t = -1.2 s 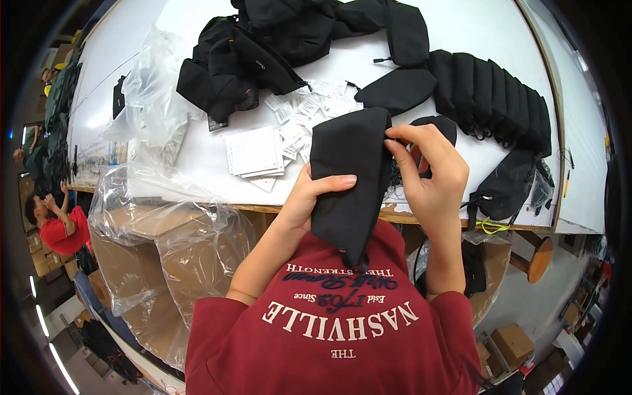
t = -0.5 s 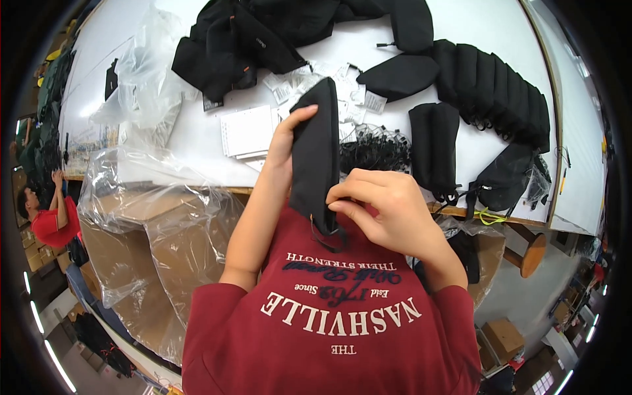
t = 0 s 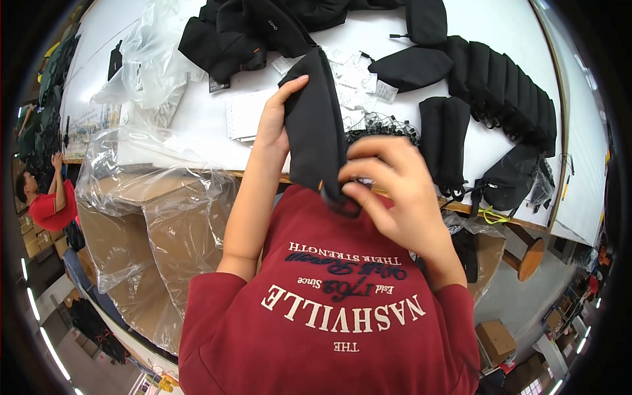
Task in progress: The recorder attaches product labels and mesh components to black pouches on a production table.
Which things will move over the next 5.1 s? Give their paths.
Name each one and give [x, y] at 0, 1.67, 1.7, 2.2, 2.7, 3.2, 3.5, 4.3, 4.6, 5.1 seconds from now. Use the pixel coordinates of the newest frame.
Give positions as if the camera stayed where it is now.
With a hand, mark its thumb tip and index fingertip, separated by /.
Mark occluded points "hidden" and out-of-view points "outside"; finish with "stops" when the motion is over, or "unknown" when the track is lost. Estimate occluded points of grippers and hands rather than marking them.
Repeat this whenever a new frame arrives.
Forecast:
black zip pouch: [316, 128] [343, 201] [344, 202] [347, 203] [484, 139] [477, 144] stops
folded black-and-white hang tag: [247, 114] [247, 114] [247, 114] [247, 114] [247, 114] [257, 114] [254, 117] [269, 129] [283, 135] [300, 132]
thin black tag string: hidden hidden hidden hidden hidden hidden hidden [349, 129] [359, 123] [374, 122]
left hand: [302, 80]/[314, 82] [299, 171]/[298, 171] [302, 171]/[301, 172] [314, 182]/[299, 189] [252, 112]/[235, 83] [256, 119]/[239, 96] [245, 114]/[235, 107] [250, 124]/[263, 101] [269, 118]/[302, 97] [330, 136]/[333, 119]
right hand: [352, 193]/[353, 175] [389, 189]/[390, 181] [388, 188]/[388, 181] [384, 192]/[398, 195] [502, 178]/[501, 178] [481, 170]/[483, 178] [466, 149]/[473, 147] [348, 130]/[356, 129] [366, 123]/[365, 127] [378, 124]/[380, 126]

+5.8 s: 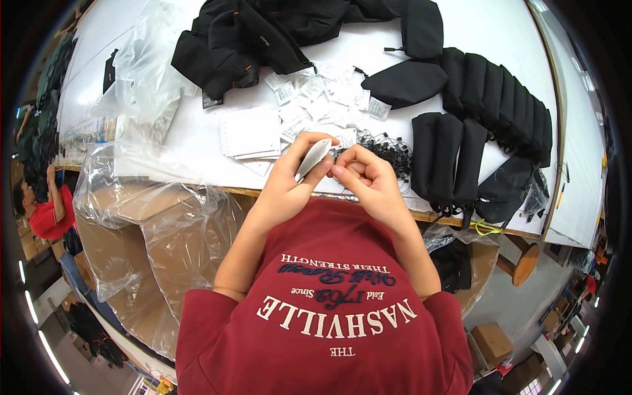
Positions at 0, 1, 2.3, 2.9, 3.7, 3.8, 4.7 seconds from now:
black zip pouch: [231, 63] [231, 63] [219, 37] [248, 86] [357, 160] [353, 162] [359, 164]
folded black-and-white hang tag: [313, 158] [320, 203] [335, 174] [344, 164] [368, 189] [372, 192] [381, 217]
thin black tag string: [333, 164] [344, 185] [348, 174] [356, 166] [357, 165] [359, 168] [376, 188]
left hand: [329, 163]/[333, 146] [326, 176]/[334, 183] [234, 59]/[236, 55] [238, 76]/[225, 80] [307, 159]/[308, 153] [295, 160]/[298, 155] [360, 199]/[358, 195]
right hand: [337, 168]/[340, 170] [345, 188]/[352, 186] [348, 169]/[345, 174] [358, 162]/[354, 165] [399, 182]/[410, 173] [416, 186]/[424, 174] [385, 180]/[385, 182]

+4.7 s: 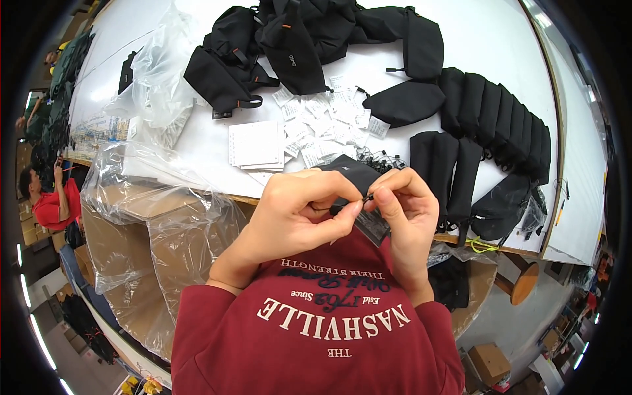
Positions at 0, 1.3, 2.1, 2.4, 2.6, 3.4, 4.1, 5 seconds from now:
black zip pouch: [351, 176] [352, 177] [352, 178] [348, 185] [347, 178] [361, 179] [365, 168] [334, 221]
folded black-and-white hang tag: [371, 226] [360, 230] [352, 236] [353, 227] [346, 210] [365, 205] [415, 205] [474, 178]
thin black tag string: [366, 198] [362, 194] [362, 198] [366, 188] [392, 160] [411, 177] hidden hidden
left hand: [351, 209]/[349, 204] [351, 204]/[347, 199] [348, 204]/[344, 200] [341, 194]/[335, 181] [303, 198]/[294, 181] [335, 187]/[336, 175] [339, 182]/[337, 169] [318, 226]/[319, 217]
right hand: [374, 191]/[375, 193] [364, 195]/[369, 197] [367, 192]/[373, 200] [378, 179]/[378, 187] [412, 151]/[405, 160] [427, 168]/[420, 174] [408, 204]/[415, 200] [493, 180]/[479, 175]

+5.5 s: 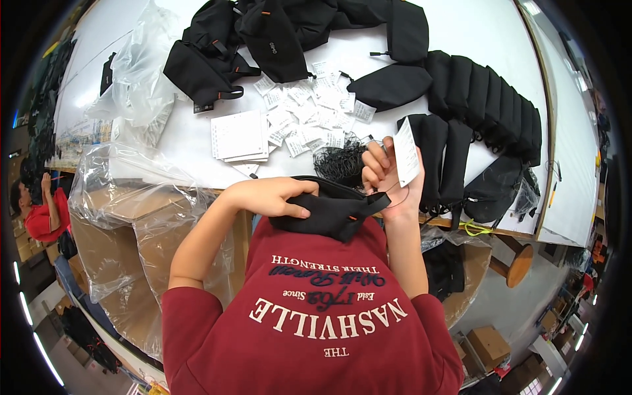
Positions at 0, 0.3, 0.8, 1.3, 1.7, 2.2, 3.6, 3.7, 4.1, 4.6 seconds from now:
black zip pouch: [321, 210] [316, 204] [315, 200] [309, 196] [314, 165] [297, 126] [340, 181] [336, 180] [302, 149] [313, 140]
folded black-and-white hang tag: [406, 152] [402, 134] hidden hidden hidden hidden hidden hidden hidden hidden
small white desiccant packet: hidden hidden hidden [276, 108] [314, 154] hidden hidden hidden hidden hidden
left hand: [308, 217]/[306, 205] [299, 213]/[297, 200] [303, 203]/[304, 192] [279, 116]/[273, 108] [292, 134]/[286, 111] [295, 133]/[304, 121] [336, 175]/[343, 156] [333, 173]/[342, 158] [294, 136]/[307, 133] [289, 133]/[306, 127]
right hand: [410, 141]/[393, 149] [416, 126]/[409, 142] [320, 202]/[339, 198] [331, 220]/[341, 209] [340, 197]/[347, 188] [341, 160]/[339, 159] [385, 141]/[390, 134] [373, 156]/[378, 150] [332, 218]/[330, 212] [341, 198]/[314, 162]

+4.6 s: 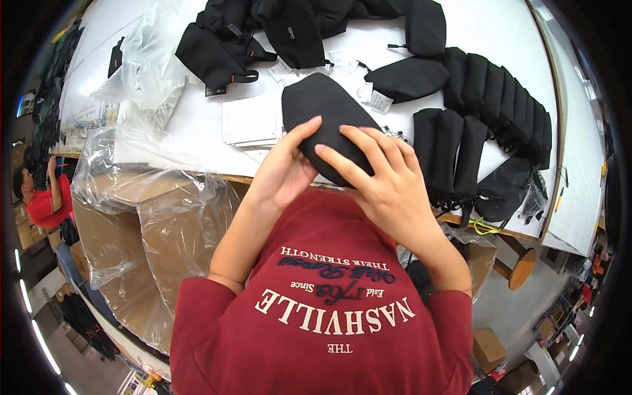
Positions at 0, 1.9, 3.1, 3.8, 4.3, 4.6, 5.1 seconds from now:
black zip pouch: [331, 126] [336, 219] [455, 164] [487, 167] stops
folded black-and-white hang tag: [250, 119] [250, 119] [250, 119] [250, 119] [252, 120] [251, 121] [323, 139]
thin black tag string: hidden hidden hidden hidden [380, 133] [397, 126] [384, 131]
left hand: [306, 119]/[323, 113] [304, 207]/[294, 202] [273, 146]/[275, 124] [249, 125]/[217, 109] [251, 124]/[224, 112] [243, 125]/[224, 113] [352, 161]/[347, 135]
right hand: [356, 187]/[333, 148] [377, 215]/[386, 210] [493, 207]/[502, 197] [480, 187]/[485, 184] [378, 133]/[387, 135] [406, 129]/[400, 133] [396, 137]/[383, 146]

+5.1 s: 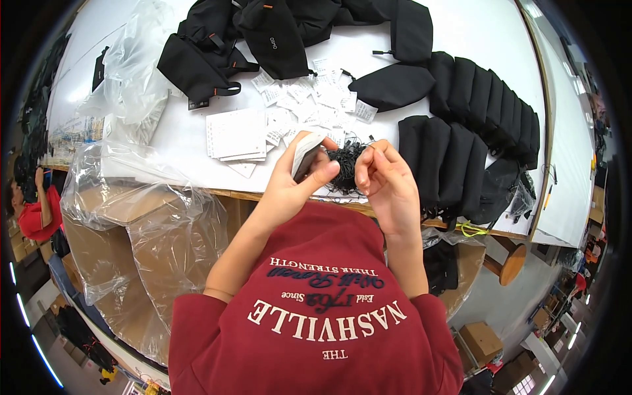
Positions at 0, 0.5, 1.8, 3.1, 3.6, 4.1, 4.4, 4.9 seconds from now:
black zip pouch: [189, 68] [189, 68] [189, 68] [189, 68] [189, 68] [187, 64] [187, 81] [347, 152]
folded black-and-white hang tag: [307, 156] [307, 158] [323, 170] [340, 201] [342, 194] [332, 180] [333, 181] [315, 197]
thin black tag string: [369, 145] [364, 160] [340, 165] [359, 188] [355, 180] [343, 199] [344, 202] [321, 185]
left hand: [337, 176]/[332, 149] [327, 162]/[323, 145] [322, 170]/[327, 155] [350, 187]/[350, 188] [345, 179]/[344, 179] [222, 99]/[223, 77] [191, 99]/[196, 83] [313, 173]/[308, 161]
right hand: [381, 150]/[368, 160] [363, 156]/[377, 132] [342, 175]/[348, 170] [357, 192]/[362, 187] [353, 187]/[357, 188] [342, 186]/[343, 189] [342, 190]/[343, 193] [328, 189]/[330, 188]

